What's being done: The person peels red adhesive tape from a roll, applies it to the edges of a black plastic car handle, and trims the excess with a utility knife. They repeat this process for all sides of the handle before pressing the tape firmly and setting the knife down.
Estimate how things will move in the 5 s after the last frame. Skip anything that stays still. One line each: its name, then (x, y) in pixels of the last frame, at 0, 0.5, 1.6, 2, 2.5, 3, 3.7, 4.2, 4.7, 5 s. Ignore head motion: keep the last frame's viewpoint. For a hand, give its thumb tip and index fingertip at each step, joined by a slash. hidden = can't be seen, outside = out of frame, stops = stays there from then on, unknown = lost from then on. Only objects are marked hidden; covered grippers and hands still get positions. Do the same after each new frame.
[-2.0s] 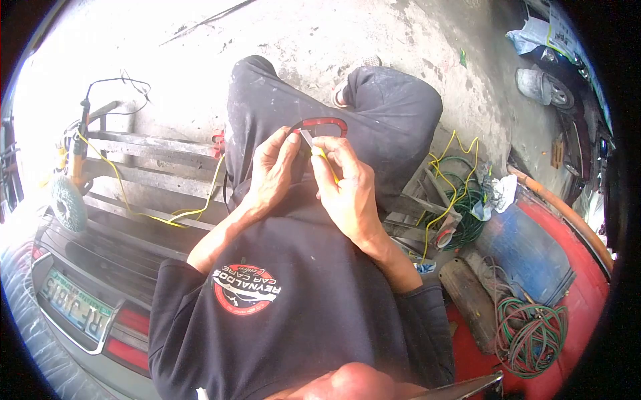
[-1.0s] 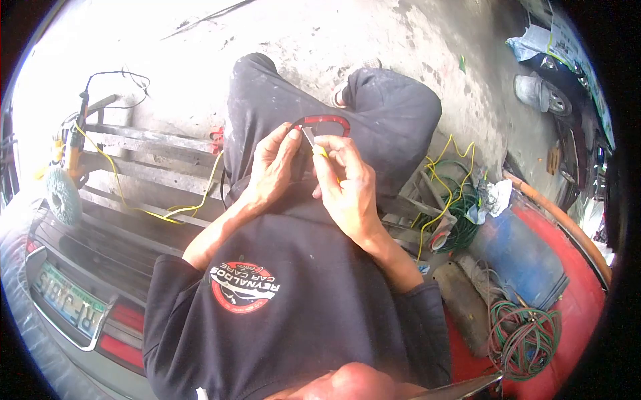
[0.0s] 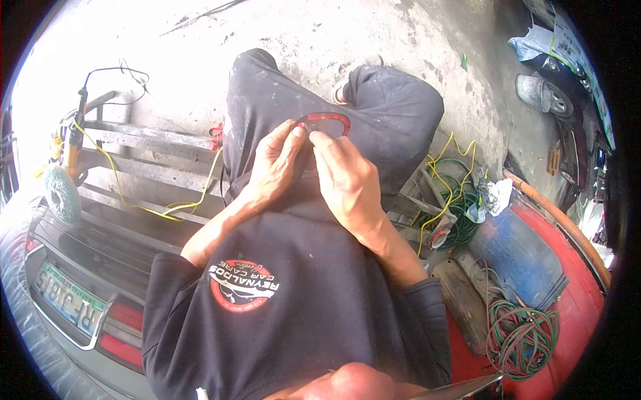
black plastic car handle: (311, 142) (304, 138) (292, 119) (243, 89) (279, 106) (294, 135) (306, 125) (276, 97) (375, 84) (373, 84)
yellow utility knife: (320, 150) (335, 144) (306, 169) (377, 170) (360, 149) (367, 122) (366, 146) (355, 191) (411, 156) (402, 141)
red tape backing strip: hidden (292, 147) (287, 147) (360, 154) hidden hidden (356, 99) (386, 130) stops
red tape backing strip: hidden hidden hidden (276, 119) (295, 153) (282, 180) (297, 176) (296, 144) (377, 122) (374, 124)
red tape backing strip: hidden hidden hidden (271, 75) (314, 103) (324, 151) (339, 135) (309, 91) (401, 92) (397, 93)
left hand: (301, 131)/(311, 131) (282, 121)/(315, 123) (261, 107)/(298, 104) (204, 76)/(230, 59) (236, 80)/(276, 78) (271, 91)/(302, 117) (266, 91)/(310, 110) (240, 86)/(265, 87) (351, 60)/(378, 78) (347, 62)/(372, 78)
right hand: (323, 156)/(317, 134) (316, 144)/(333, 127) (295, 163)/(300, 158) (359, 157)/(367, 155) (348, 119)/(343, 122) (340, 109)/(342, 110) (358, 92)/(347, 107) (352, 151)/(339, 147) (413, 146)/(409, 145) (404, 133)/(400, 134)

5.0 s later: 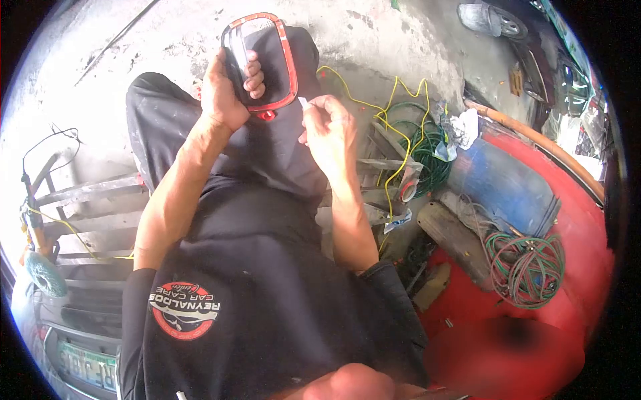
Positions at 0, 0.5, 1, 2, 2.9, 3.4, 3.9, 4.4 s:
yellow utility knife: (309, 114) (307, 110) (305, 108) (307, 110) (304, 107) (301, 102) (302, 109) (312, 104)

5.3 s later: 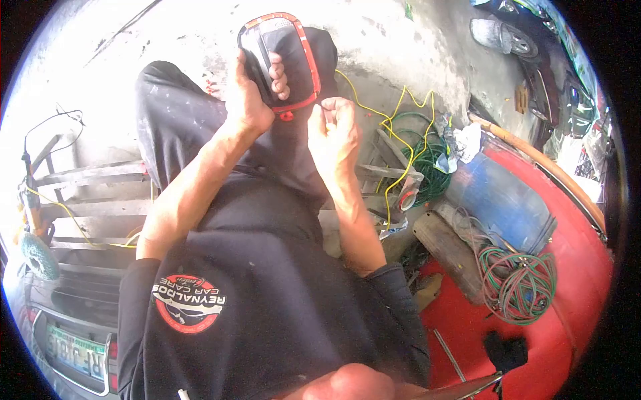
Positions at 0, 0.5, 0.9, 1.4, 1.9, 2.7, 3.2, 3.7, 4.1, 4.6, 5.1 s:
black plastic car handle: (276, 62) (278, 61) (279, 66) (278, 61) (283, 65) (295, 82) stops
yellow utility knife: (329, 116) (328, 107) (331, 133) (334, 164) (336, 195) (339, 101) (337, 98) (335, 98) (340, 102) (338, 100) (338, 93)
red tape backing strip: (295, 105) (295, 106) (293, 111) (275, 128) (342, 115) hidden hidden hidden hidden hidden hidden
red tape backing strip: (311, 60) (313, 59) (313, 63) (314, 59) (305, 83) (307, 105) stops
left hand: (236, 51)/(276, 59) (236, 50)/(278, 61) (239, 53)/(278, 63) (238, 50)/(279, 58) (283, 46)/(280, 54) (296, 77)/(287, 44) (298, 75)/(286, 44) stops
right hand: (314, 109)/(325, 105) (315, 102)/(324, 99) (310, 115)/(314, 107) (270, 151)/(280, 146) (359, 148)/(345, 152) (339, 97)/(336, 100) (336, 95)/(333, 98) (335, 93)/(335, 94) (337, 98)/(335, 99) (335, 96)/(333, 98) (339, 93)/(344, 93)

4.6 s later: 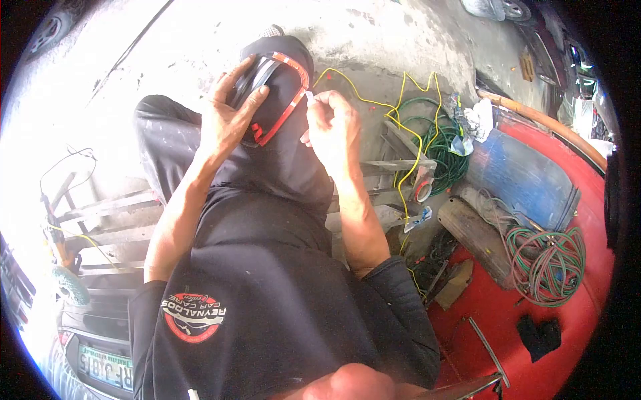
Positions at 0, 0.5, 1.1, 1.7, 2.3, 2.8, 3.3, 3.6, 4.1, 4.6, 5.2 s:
black plastic car handle: (267, 96) (268, 96) (263, 96) (263, 98) (262, 97) (260, 98) (253, 85) (265, 87) (257, 106) (262, 112) (263, 113)
yellow utility knife: (316, 105) (312, 99) (320, 93) (315, 97) (317, 97) (310, 94) (324, 200) (395, 174) (346, 134) (322, 112) (320, 111)
red tape backing strip: (284, 117) (284, 117) (281, 119) (278, 123) (282, 119) (278, 125) (285, 159) (380, 157) hidden hidden hidden
left hand: (268, 90)/(254, 60) (269, 89)/(254, 60) (268, 99)/(246, 65) (267, 104)/(245, 70) (267, 100)/(243, 68) (267, 103)/(243, 69) (245, 71)/(225, 56) (261, 80)/(243, 58) (259, 106)/(275, 72) (270, 113)/(284, 80) (271, 113)/(284, 82)
right hand: (311, 102)/(310, 104) (312, 98)/(317, 97) (305, 91)/(314, 91) (302, 95)/(312, 88) (303, 93)/(313, 90) (300, 96)/(309, 89) (306, 189)/(310, 187) (388, 157)/(391, 156) (343, 124)/(335, 120) (319, 106)/(316, 108) unknown

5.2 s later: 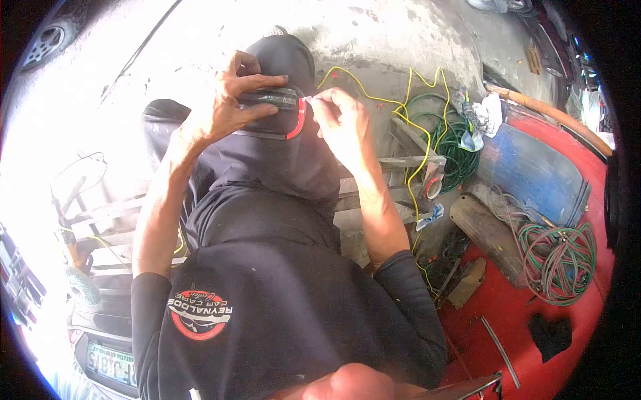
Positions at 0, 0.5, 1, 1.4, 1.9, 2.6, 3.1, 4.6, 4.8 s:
yellow utility knife: (321, 107) (320, 106) (317, 105) (343, 128) (322, 108) (322, 107) (321, 108) (340, 101) (331, 108)

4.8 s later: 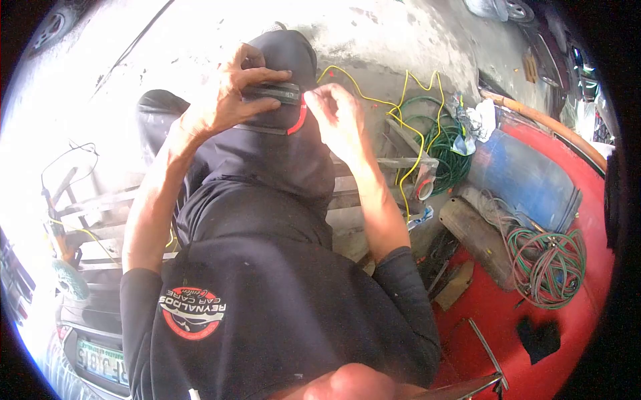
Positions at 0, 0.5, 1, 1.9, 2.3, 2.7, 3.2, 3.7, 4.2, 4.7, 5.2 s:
black plastic car handle: (266, 106) (266, 106) (255, 101) (265, 121) (270, 122) (272, 129) (273, 132) (273, 133) (274, 135) stops
yellow utility knife: (330, 106) (328, 117) (331, 153) (308, 129) (312, 127) (313, 123) (307, 118) (306, 120) (313, 124) (319, 128) (326, 131)
left hand: (273, 105)/(287, 75) (272, 103)/(285, 75) (259, 91)/(248, 66) (281, 131)/(240, 87) (283, 130)/(266, 81) (288, 130)/(256, 89) (288, 130)/(252, 93) (286, 117)/(253, 94) (285, 107)/(254, 100) stops
right hand: (309, 95)/(315, 97) (308, 94)/(308, 99) (343, 93)/(331, 108) (306, 126)/(306, 124) (310, 127)/(311, 120) (312, 125)/(318, 128) (307, 122)/(311, 122) (304, 121)/(309, 122) (303, 121)/(307, 121) (302, 127)/(307, 124) (317, 123)/(322, 123)

